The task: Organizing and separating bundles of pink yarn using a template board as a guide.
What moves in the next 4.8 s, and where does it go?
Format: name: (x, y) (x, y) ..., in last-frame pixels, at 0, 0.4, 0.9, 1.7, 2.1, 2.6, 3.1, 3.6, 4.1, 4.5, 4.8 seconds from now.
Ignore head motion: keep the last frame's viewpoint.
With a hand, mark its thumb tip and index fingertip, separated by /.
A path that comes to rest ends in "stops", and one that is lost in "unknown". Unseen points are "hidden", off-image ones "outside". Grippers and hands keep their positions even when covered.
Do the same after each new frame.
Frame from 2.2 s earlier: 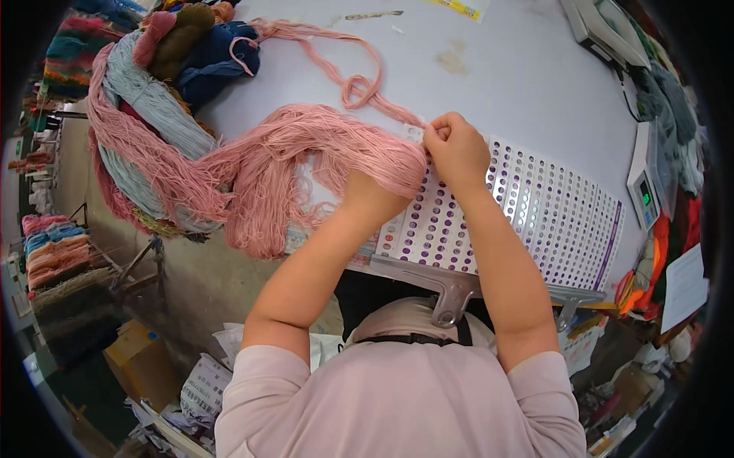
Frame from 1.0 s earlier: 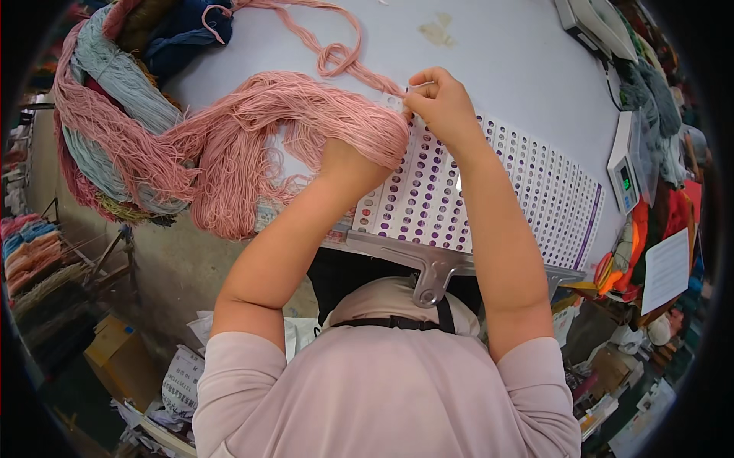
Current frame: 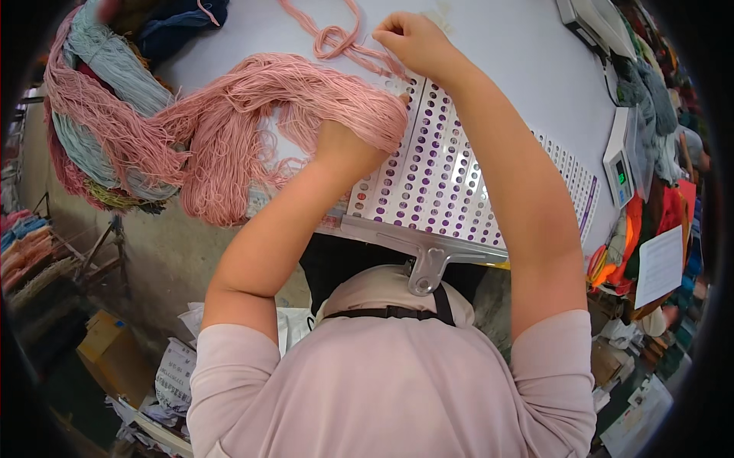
large pink yarn skein: (296, 94) (273, 100) (264, 150) (266, 149) (269, 159) (260, 141) (252, 153) (251, 152) (256, 149) (265, 147) (268, 146)
left hand: (399, 115)/(392, 113) (371, 83)/(385, 76) (327, 118)/(401, 97) (297, 119)/(376, 80) (312, 134)/(405, 102) (345, 164)/(353, 82) (348, 186)/(332, 63) (345, 190)/(336, 70) (352, 188)/(340, 68) (376, 187)/(356, 77) (370, 184)/(356, 77)
right hand: (375, 36)/(379, 40) (434, 64)/(429, 66) (382, 143)/(374, 145) (407, 163)/(399, 166) (367, 185)/(365, 175) (397, 169)/(388, 168) (406, 174)/(396, 164) (431, 197)/(397, 156) (439, 200)/(395, 156) (378, 202)/(386, 186) (388, 197)/(390, 189)

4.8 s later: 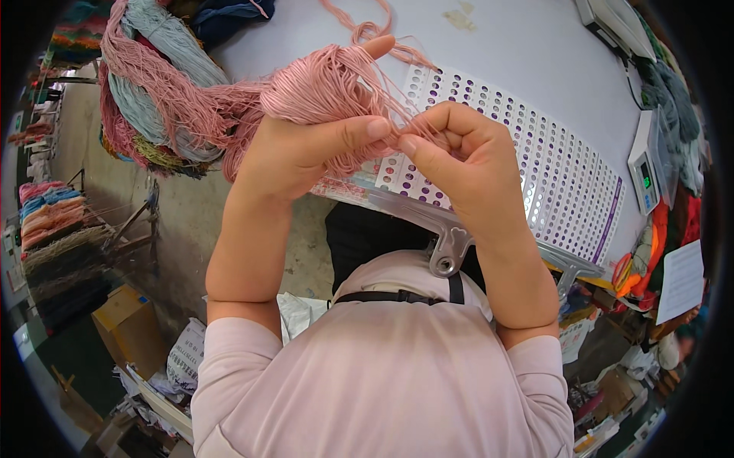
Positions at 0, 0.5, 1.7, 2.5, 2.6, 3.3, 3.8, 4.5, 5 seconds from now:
large pink yarn skein: (307, 94) (300, 96) (253, 139) (330, 76) (333, 77) (344, 72) (331, 60) (356, 67) (345, 63)
thin pink yarn bundle: (407, 114) (407, 113) (598, 157) (559, 178) (555, 178) (539, 166) (526, 132) (509, 91) (465, 66)
left hand: (387, 124)/(380, 49) (382, 126)/(383, 49) (111, 111)/(122, 82) (439, 65)/(441, 68) (438, 70)/(440, 72) (453, 73)/(453, 82) (408, 23)/(413, 29) (460, 79)/(462, 70) (429, 34)/(427, 27)
right hand: (405, 144)/(408, 140) (409, 144)/(410, 140) (652, 176)/(650, 166) (494, 82)/(483, 83) (478, 79)/(469, 80) (463, 93)/(461, 81) (470, 87)/(471, 84) (495, 50)/(487, 22) (457, 84)/(461, 84)

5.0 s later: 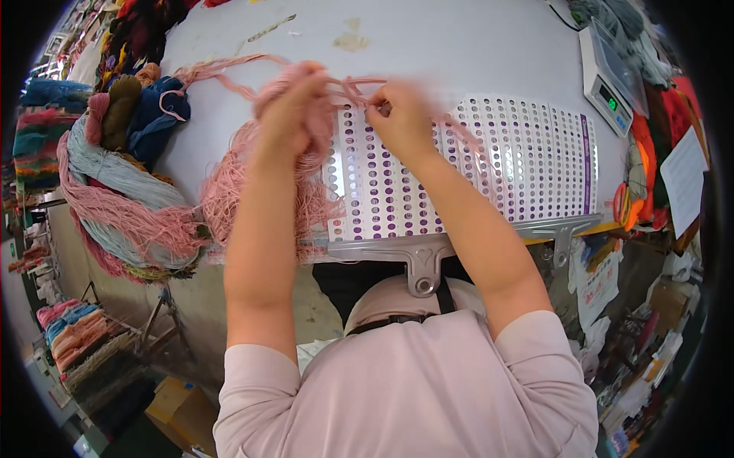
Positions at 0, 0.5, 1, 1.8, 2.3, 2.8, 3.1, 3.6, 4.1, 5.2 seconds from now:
large pink yarn skein: (258, 143) (239, 173) (170, 174) (239, 189) (244, 188) (241, 194) (244, 195) (235, 198) (235, 206) (236, 190)
thin pink yarn bundle: (373, 86) (275, 114) (226, 83) hidden hidden hidden hidden hidden hidden hidden
left hand: (319, 78)/(317, 69) (185, 116)/(186, 122) (113, 63)/(114, 52) (275, 154)/(320, 119) (315, 186)/(304, 110) (301, 196)/(300, 119) (304, 196)/(303, 120) (299, 205)/(302, 121) (254, 169)/(312, 126) (254, 173)/(305, 136)
right hand: (372, 108)/(376, 106) (373, 111)/(379, 107) (374, 108)/(374, 90) (341, 176)/(326, 189) (346, 194)/(330, 205) (342, 208)/(325, 218) (351, 220)/(322, 223) (340, 224)/(321, 224) (345, 200)/(331, 177) (338, 191)/(341, 191)

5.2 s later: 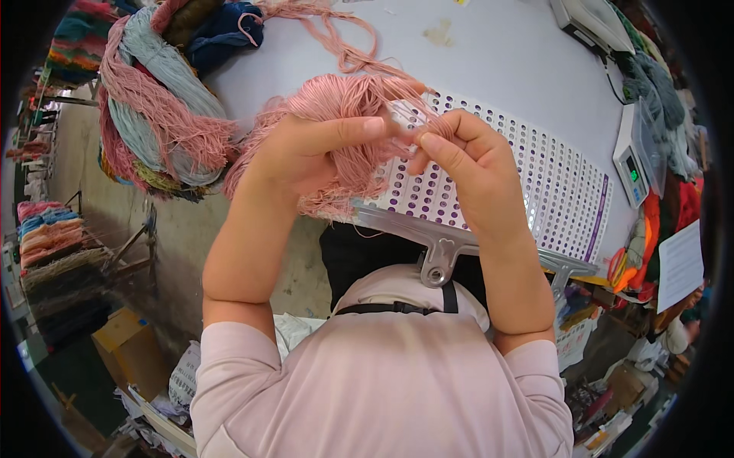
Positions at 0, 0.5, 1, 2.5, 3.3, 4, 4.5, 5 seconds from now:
large pink yarn skein: (321, 109) (253, 126) (321, 91) (328, 96) (298, 88) (365, 92) (347, 107) (347, 113)
thin pink yarn bundle: (424, 117) (588, 217) (596, 197) (531, 161) (390, 61) hidden hidden hidden
left hand: (356, 96)/(399, 91) (85, 71)/(97, 44) (419, 62)/(427, 68) (397, 58)/(406, 54) outside/(298, 2) (419, 63)/(461, 77) (388, 105)/(418, 103) (386, 98)/(418, 74)
right hand: (425, 142)/(422, 145) (670, 283)/(672, 272) (549, 120)/(535, 116) (465, 115)/(466, 101) (463, 109)/(465, 102) (429, 121)/(426, 111) (443, 132)/(430, 141) (411, 168)/(411, 162)

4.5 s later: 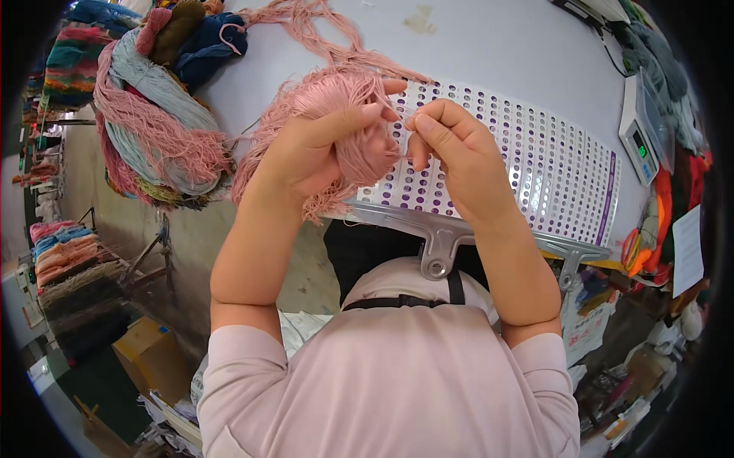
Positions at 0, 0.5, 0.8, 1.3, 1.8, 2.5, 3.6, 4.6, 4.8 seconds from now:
large pink yarn skein: (321, 105) (320, 111) (313, 104) (311, 110) (311, 109) (316, 112) (313, 113) (310, 76) (326, 91)
thin pink yarn bundle: hidden hidden hidden hidden hidden hidden (410, 170) (606, 180) (561, 146)
left hand: (360, 98)/(397, 92) (354, 91)/(392, 62) (358, 100)/(376, 53) (374, 143)/(372, 49) (367, 148)/(379, 55) (378, 147)/(381, 62) (328, 187)/(390, 110) (392, 41)/(405, 42) (434, 83)/(438, 82)
right hand: (421, 119)/(410, 130) (393, 159)/(395, 153) (403, 146)/(399, 151) (411, 150)/(395, 153) (413, 154)/(397, 154) (390, 168)/(395, 163) (446, 182)/(443, 182) (570, 108)/(557, 101) (471, 84)/(465, 88)

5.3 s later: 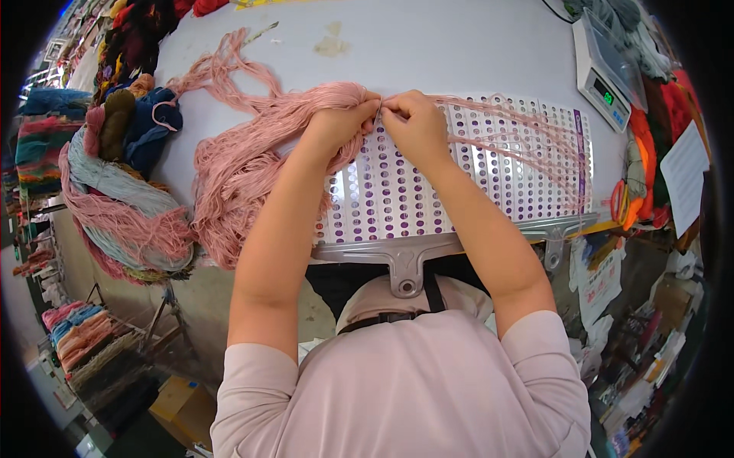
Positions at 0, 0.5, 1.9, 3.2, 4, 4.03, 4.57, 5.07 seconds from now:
large pink yarn skein: (264, 143) (271, 153) (214, 151) (234, 186) (228, 191) (228, 192) (238, 196) (232, 191)
thin pink yarn bundle: (487, 124) (386, 106) (282, 94) hidden hidden hidden hidden hidden
left hand: (376, 106)/(383, 113) (264, 78)/(275, 84) (144, 65)/(142, 59) (294, 178)/(300, 108) (284, 189)/(299, 116) (283, 190)/(300, 117) (257, 175)/(308, 113) (301, 210)/(301, 114)
right hand: (387, 110)/(387, 107) (403, 113)/(404, 111) (400, 106)/(396, 100) (352, 195)/(337, 201) (343, 202)/(340, 208) (340, 202)/(339, 208) (322, 216)/(330, 205) (332, 201)/(327, 209)

